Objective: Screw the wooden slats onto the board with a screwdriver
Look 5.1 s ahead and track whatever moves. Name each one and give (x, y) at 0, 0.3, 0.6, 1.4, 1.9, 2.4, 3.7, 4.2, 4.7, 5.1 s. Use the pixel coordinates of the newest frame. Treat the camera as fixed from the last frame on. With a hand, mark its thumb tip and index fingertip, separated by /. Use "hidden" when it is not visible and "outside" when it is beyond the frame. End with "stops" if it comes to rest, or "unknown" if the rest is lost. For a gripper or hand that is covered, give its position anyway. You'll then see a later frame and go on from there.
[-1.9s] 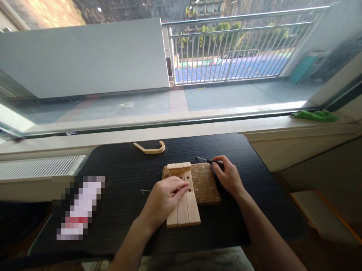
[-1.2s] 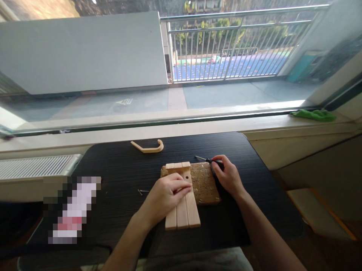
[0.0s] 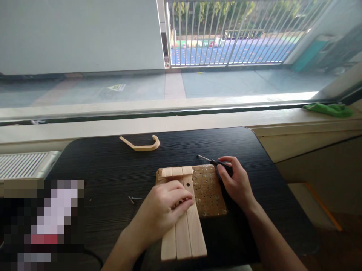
black-handled screwdriver: (216, 162) (229, 164) (223, 191) (210, 197) (198, 201) (201, 201) (193, 208) (193, 211) (191, 208) (195, 203)
left hand: (192, 199)/(194, 202) (192, 200)/(193, 203) (192, 201)/(192, 204) (193, 203)/(193, 206) (192, 204)/(192, 208) (191, 213)/(193, 199) (196, 202)/(187, 214) (197, 206)/(191, 212) (200, 205)/(195, 196) (199, 200)/(199, 189)
right hand: (218, 165)/(219, 161) (237, 160)/(233, 161) (234, 183)/(228, 186) (215, 187)/(213, 195) (198, 194)/(199, 201) (197, 199)/(198, 205) (209, 208)/(173, 194) (208, 209)/(176, 197) (198, 211)/(179, 195) (199, 207)/(179, 181)

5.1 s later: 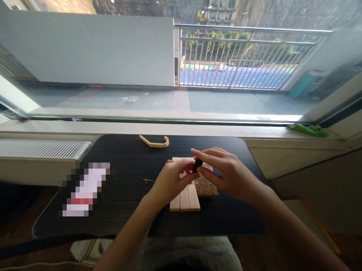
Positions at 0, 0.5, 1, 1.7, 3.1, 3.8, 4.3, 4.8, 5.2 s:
left hand: (198, 173)/(199, 167) (195, 175)/(196, 176) (195, 176)/(197, 175) (191, 183)/(189, 186) (191, 182)/(191, 185) (192, 181)/(187, 188) (191, 182)/(188, 188) (190, 183)/(185, 186) (192, 179)/(185, 186)
right hand: (199, 167)/(188, 154) (202, 168)/(189, 161) (202, 171)/(193, 163) (200, 173)/(193, 165) (203, 167)/(192, 157) (195, 162)/(188, 158) (201, 163)/(186, 161) (196, 165)/(190, 164) (195, 166)/(181, 156)

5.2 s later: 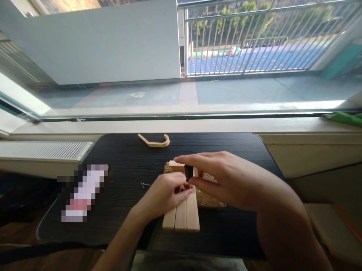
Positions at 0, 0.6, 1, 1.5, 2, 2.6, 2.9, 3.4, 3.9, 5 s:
left hand: (191, 188)/(183, 196) (191, 190)/(184, 198) (192, 189)/(188, 194) (189, 189)/(184, 196) (118, 168)/(121, 177) (161, 184)/(160, 189) (189, 193)/(188, 195) (193, 186)/(190, 185) (191, 187)/(187, 191) (191, 189)/(184, 198)
right hand: (191, 179)/(173, 164) (191, 181)/(181, 185) (188, 182)/(180, 178) (194, 179)/(182, 178) (192, 178)/(183, 179) (193, 177)/(176, 171) (190, 180)/(183, 178) (186, 175)/(192, 180) (194, 176)/(182, 179) (194, 177)/(176, 175)

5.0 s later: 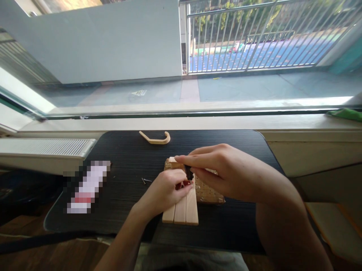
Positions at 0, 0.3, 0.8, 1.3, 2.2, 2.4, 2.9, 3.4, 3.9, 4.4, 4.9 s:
black-handled screwdriver: (189, 173) (190, 171) (192, 170) (188, 167) (188, 173) (189, 172) (189, 164) (187, 171) stops
left hand: (191, 184)/(183, 193) (191, 185)/(184, 195) (192, 187)/(185, 189) (191, 176)/(188, 179) (187, 179)/(185, 187) (193, 178)/(188, 184) (194, 175)/(187, 172) (193, 179)/(189, 182) (190, 188)/(186, 192) (190, 186)/(190, 186) (190, 185)/(186, 191)
right hand: (192, 171)/(175, 169) (191, 169)/(184, 172) (189, 169)/(193, 168) (187, 171)/(186, 167) (193, 171)/(185, 174) (193, 172)/(187, 173) (187, 169)/(191, 167) (192, 171)/(183, 176) (191, 169)/(186, 169) (183, 175)/(184, 167) (190, 171)/(179, 174)

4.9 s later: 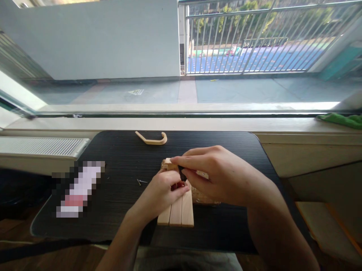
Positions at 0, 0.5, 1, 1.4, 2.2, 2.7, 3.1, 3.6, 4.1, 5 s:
right hand: (186, 173)/(175, 176) (183, 170)/(182, 173) (185, 171)/(174, 174) (179, 173)/(177, 174) (183, 172)/(184, 176) (187, 175)/(181, 179) (187, 171)/(183, 175) (185, 169)/(186, 173) (186, 172)/(183, 176) (179, 176)/(182, 173)

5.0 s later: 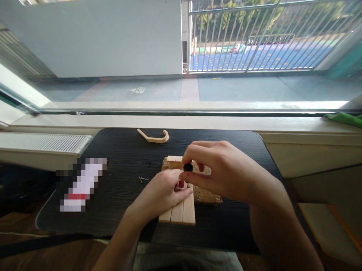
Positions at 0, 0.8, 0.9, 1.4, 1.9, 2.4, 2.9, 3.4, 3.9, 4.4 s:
left hand: (188, 188)/(184, 192) (177, 184)/(177, 190) (174, 182)/(177, 188) (173, 179)/(180, 180) (164, 178)/(172, 184) (179, 180)/(177, 190) (179, 180)/(177, 189) (186, 184)/(180, 194) (187, 185)/(185, 189) (187, 185)/(180, 195)
right hand: (182, 173)/(185, 170) (188, 171)/(181, 172) (188, 171)/(181, 172) (188, 174)/(189, 176) (189, 174)/(190, 176) (193, 171)/(186, 173) (195, 170)/(188, 172) (192, 174)/(190, 174) (193, 173)/(190, 177) (194, 168)/(190, 171)

